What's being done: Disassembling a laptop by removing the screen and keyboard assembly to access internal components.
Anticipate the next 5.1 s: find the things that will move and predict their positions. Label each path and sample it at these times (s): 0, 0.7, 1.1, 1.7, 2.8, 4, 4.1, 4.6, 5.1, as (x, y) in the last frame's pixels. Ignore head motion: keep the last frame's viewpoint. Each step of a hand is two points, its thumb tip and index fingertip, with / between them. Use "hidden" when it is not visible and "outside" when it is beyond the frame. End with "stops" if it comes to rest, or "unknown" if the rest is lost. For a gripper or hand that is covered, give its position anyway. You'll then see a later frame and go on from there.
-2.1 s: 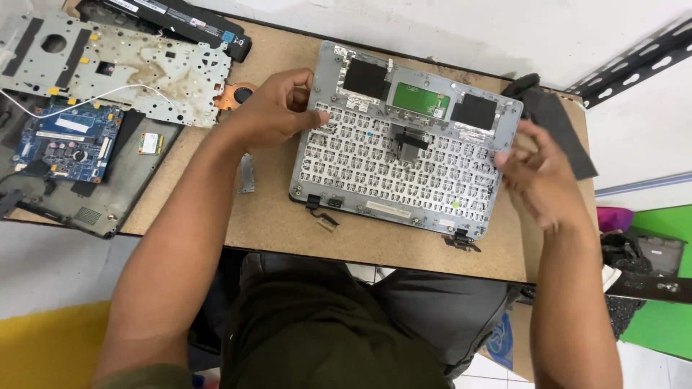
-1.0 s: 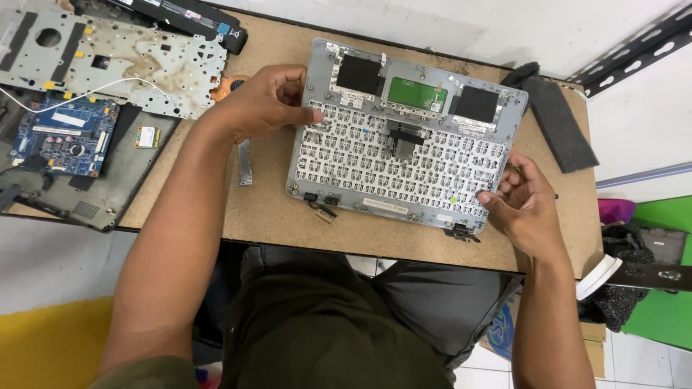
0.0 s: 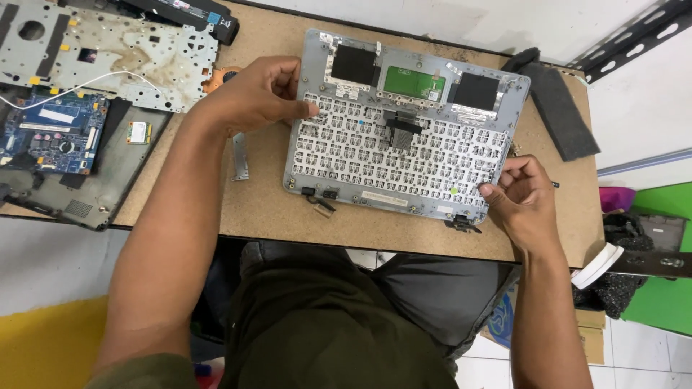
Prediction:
gray laptop keyboard assembly: (404, 132) (389, 141) (386, 143) (388, 144) (384, 144) (375, 162) (371, 163) (369, 142) (379, 137)
green touchpad in metal bracket: (413, 83) (400, 97) (397, 100) (396, 101) (365, 96) (352, 186) (357, 192) (368, 179) (371, 178)
left hand: (316, 110)/(295, 102) (315, 118)/(305, 92) (315, 121)/(304, 85) (315, 122)/(303, 85) (308, 92)/(309, 79) (393, 256)/(378, 235) (403, 265)/(391, 238) (399, 267)/(403, 249) (320, 167)/(311, 132)
right hand: (481, 187)/(499, 175) (473, 188)/(486, 169) (476, 190)/(482, 174) (457, 243)/(459, 214) (448, 200)/(446, 194) (387, 104)/(390, 104) (374, 96)/(379, 100) (387, 93)/(387, 88) (460, 154)/(459, 137)

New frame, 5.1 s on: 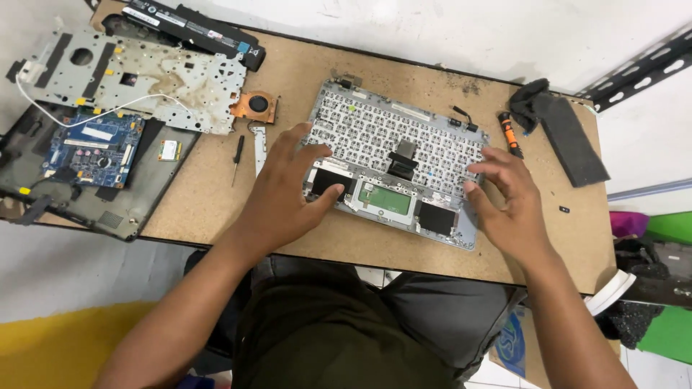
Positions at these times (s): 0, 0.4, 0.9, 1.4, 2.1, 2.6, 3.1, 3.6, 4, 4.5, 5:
green touchpad in metal bracket: (385, 200) (386, 200) (396, 197) (397, 198) (398, 198) stops
left hand: (338, 189)/(330, 156) (339, 184)/(335, 163) (351, 193)/(346, 168) (351, 189)/(345, 163) (349, 183)/(343, 164) (350, 185)/(341, 162) (355, 186)/(342, 160) (352, 176)/(339, 154) (342, 180)/(335, 166) (335, 182)/(333, 176) (337, 165)/(339, 156)
right hand: (471, 180)/(470, 164) (468, 168)/(468, 154) (469, 142)/(469, 133) (470, 142)/(470, 134) (472, 142)/(471, 141) (472, 145)/(472, 142) (472, 152)/(469, 148) (463, 159)/(464, 157) (482, 152)/(482, 152) (494, 136)/(495, 135) (497, 140)/(510, 128)

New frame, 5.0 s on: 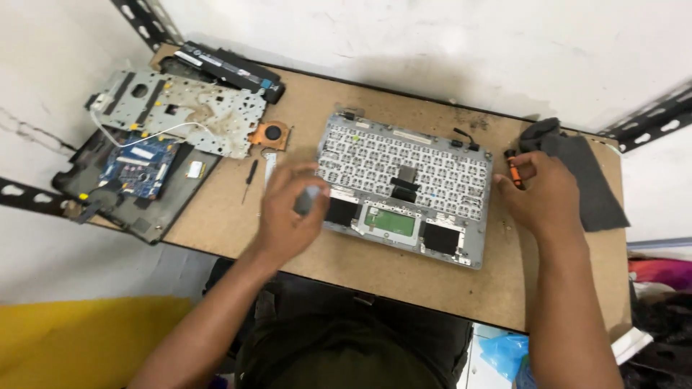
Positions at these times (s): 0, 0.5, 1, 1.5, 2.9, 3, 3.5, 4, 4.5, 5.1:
orange and black screwdriver: (516, 175) (507, 170) (512, 158) (505, 167) (441, 180) (443, 180) (441, 180) (440, 183) (429, 183) (436, 193)
left hand: (327, 193)/(329, 186) (351, 113)/(358, 113) (345, 138)/(345, 140) (369, 184)/(372, 184) (374, 191)/(388, 178) (374, 193)/(391, 178) (369, 188)/(391, 179) (368, 186)/(391, 181) (382, 176)/(387, 180) (426, 185)/(435, 163)
right hand: (498, 176)/(513, 165) (507, 179)/(511, 159) (510, 157)/(514, 144) (503, 157)/(517, 140) (430, 181)/(432, 171) (430, 178)/(434, 171) (427, 182)/(430, 172) (423, 182)/(421, 168) (411, 186)/(412, 174) (411, 192)/(420, 184)

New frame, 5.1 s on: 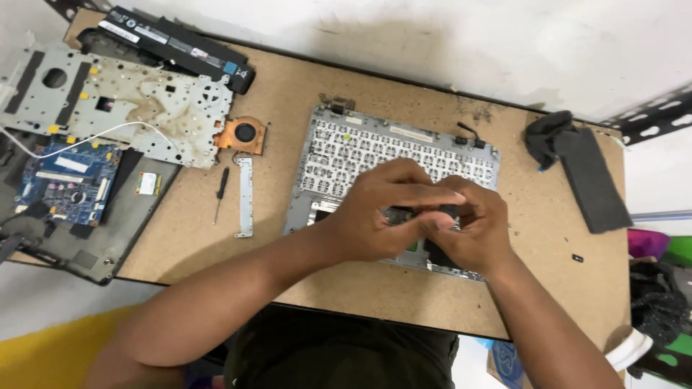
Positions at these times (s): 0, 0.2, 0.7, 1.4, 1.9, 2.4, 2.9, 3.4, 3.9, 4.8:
orange and black screwdriver: (446, 211) (440, 207) (435, 203) (440, 209) (435, 199) (445, 199) (448, 193) (455, 202) (459, 210) (460, 221)
left hand: (448, 220)/(458, 193) (445, 218)/(455, 190) (443, 217)/(448, 187) (421, 201)/(433, 180) (417, 190)/(426, 177) (412, 190)/(419, 183) (393, 218)/(401, 216) (393, 221)/(401, 218) stops
right hand: (421, 216)/(428, 203) (422, 208)/(427, 206) (410, 209)/(415, 202) (407, 226)/(418, 204) (419, 210)/(417, 195) (424, 211)/(423, 194) (428, 206)/(430, 177) (430, 206)/(431, 186) (428, 210)/(428, 203) (429, 220)/(422, 213)

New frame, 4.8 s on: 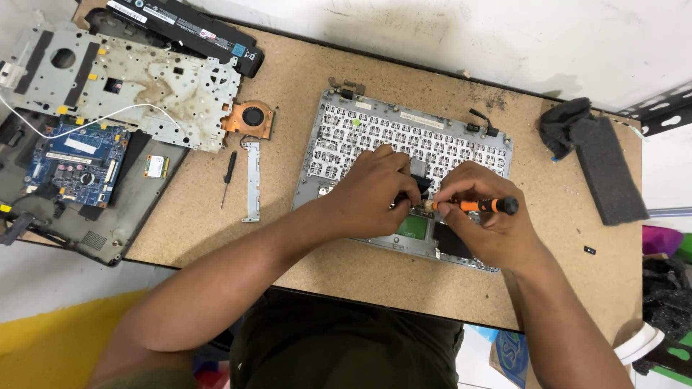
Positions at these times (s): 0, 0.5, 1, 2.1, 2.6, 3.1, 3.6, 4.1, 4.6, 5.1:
orange and black screwdriver: (474, 205) (476, 207) (478, 205) (490, 199) (497, 193) (495, 191) (492, 186) (488, 178) stops
left hand: (406, 204)/(410, 209) (404, 203)/(408, 209) (405, 201)/(409, 209) (420, 206)/(417, 209) (422, 202)/(423, 208) (420, 198)/(429, 200) (421, 197)/(427, 197) (415, 198)/(424, 197) stops
right hand: (441, 205)/(435, 197) (442, 208)/(435, 204) (449, 208)/(445, 208) (457, 201)/(459, 199) (460, 193)/(468, 192) (460, 194)/(467, 191) (460, 188)/(469, 182) (459, 188)/(476, 161) (461, 192)/(480, 181) (460, 191)/(478, 179)

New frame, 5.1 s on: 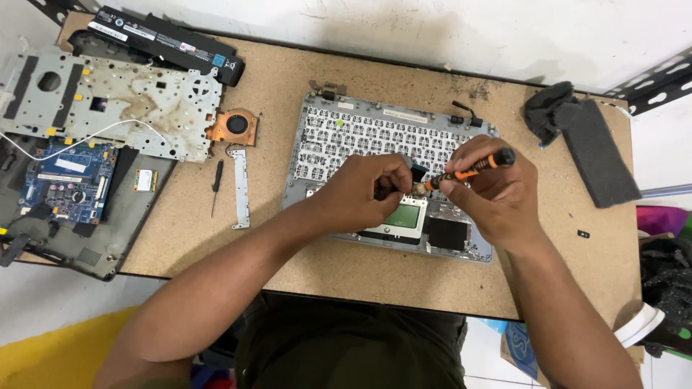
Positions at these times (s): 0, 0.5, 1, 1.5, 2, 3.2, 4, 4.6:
right hand: (443, 183)/(459, 171) (441, 176)/(460, 164) (442, 177)/(458, 165) (442, 175)/(456, 161) (442, 179)/(455, 163) (436, 178)/(447, 159) (444, 176)/(462, 147) (440, 173)/(448, 158)

